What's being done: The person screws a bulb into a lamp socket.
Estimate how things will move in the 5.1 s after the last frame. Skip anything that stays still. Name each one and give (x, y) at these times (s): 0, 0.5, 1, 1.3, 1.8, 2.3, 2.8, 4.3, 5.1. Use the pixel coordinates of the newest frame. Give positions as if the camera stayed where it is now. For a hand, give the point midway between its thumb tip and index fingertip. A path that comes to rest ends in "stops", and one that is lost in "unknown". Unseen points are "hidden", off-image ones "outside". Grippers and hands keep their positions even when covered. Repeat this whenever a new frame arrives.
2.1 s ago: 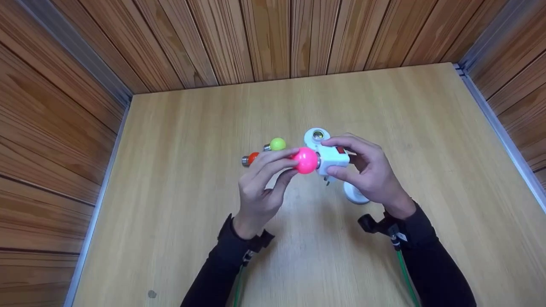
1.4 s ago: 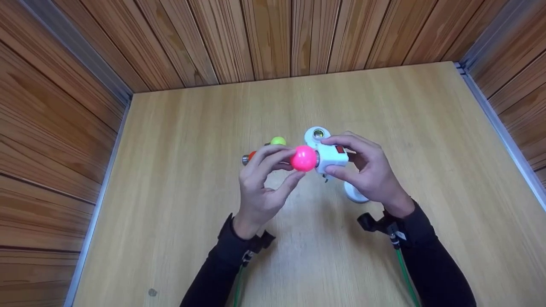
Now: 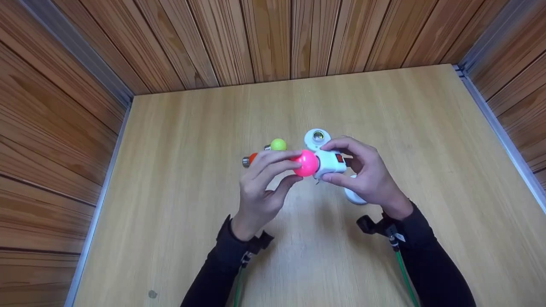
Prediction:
white plug-in socket with red switch: (330, 163) (330, 163) (330, 163) (330, 163) (330, 163) (331, 164) (328, 165) (328, 165) (321, 178)

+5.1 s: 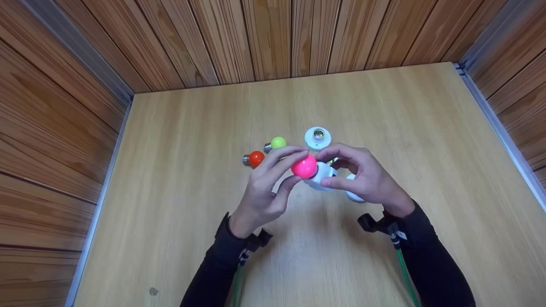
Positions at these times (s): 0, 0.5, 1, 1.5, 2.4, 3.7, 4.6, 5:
pink light bulb: (305, 166) (310, 167) (312, 164) (317, 164) (328, 171) (325, 187) stops
white plug-in socket with red switch: (322, 176) (320, 183) (319, 182) (321, 181) (325, 187) (319, 196) stops
left hand: (311, 166) (313, 167) (312, 166) (309, 164) (276, 152) (283, 164) (272, 159) (269, 160)
right hand: (324, 170) (318, 175) (318, 175) (322, 174) (330, 181) (327, 191) (358, 163) (362, 151)

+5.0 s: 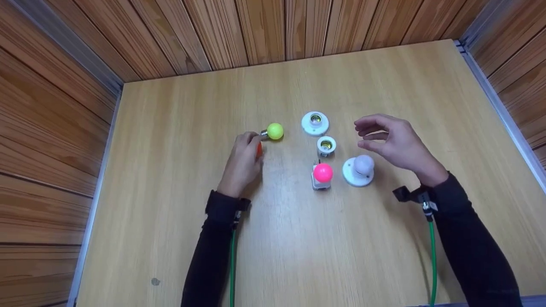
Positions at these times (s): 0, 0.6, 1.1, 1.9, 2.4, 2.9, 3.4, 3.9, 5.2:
red-orange light bulb: (259, 149) (259, 149) (259, 149) (259, 149) (256, 147) (256, 142) (256, 137) (257, 133) (260, 124)
white round plug-in socket adapter: (326, 146) (326, 146) (326, 146) (325, 145) (335, 137) (366, 125) (373, 121) (359, 112) (328, 114)
left hand: (266, 148) (261, 146) (262, 147) (263, 149) (262, 148) (264, 144) (268, 138) (271, 135) (269, 126)
right hand: (360, 135) (346, 139) (333, 146) (330, 150) (341, 140) (373, 127) (378, 123) (362, 118) (342, 111)

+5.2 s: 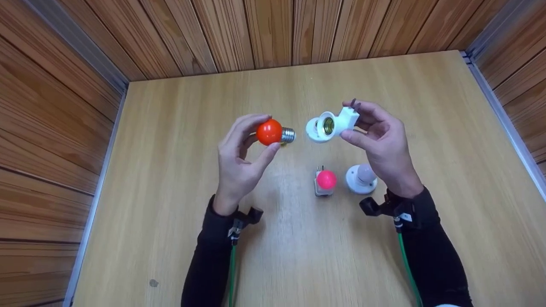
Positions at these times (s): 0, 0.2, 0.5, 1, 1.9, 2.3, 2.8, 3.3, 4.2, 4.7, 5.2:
red-orange light bulb: (270, 132) (269, 133) (272, 135) (281, 138) (288, 143) (289, 141) (289, 141) (289, 141) (294, 143) stops
white round plug-in socket adapter: (336, 124) (324, 131) (316, 137) (316, 138) (316, 140) (317, 139) (318, 138) (317, 139) (321, 139) stops
left hand: (276, 132) (276, 132) (279, 135) (290, 140) (297, 143) (297, 143) (291, 136) (290, 139) (295, 146) stops
right hand: (349, 119) (337, 127) (329, 135) (326, 137) (324, 137) (325, 137) (325, 137) (326, 138) (328, 137) stops

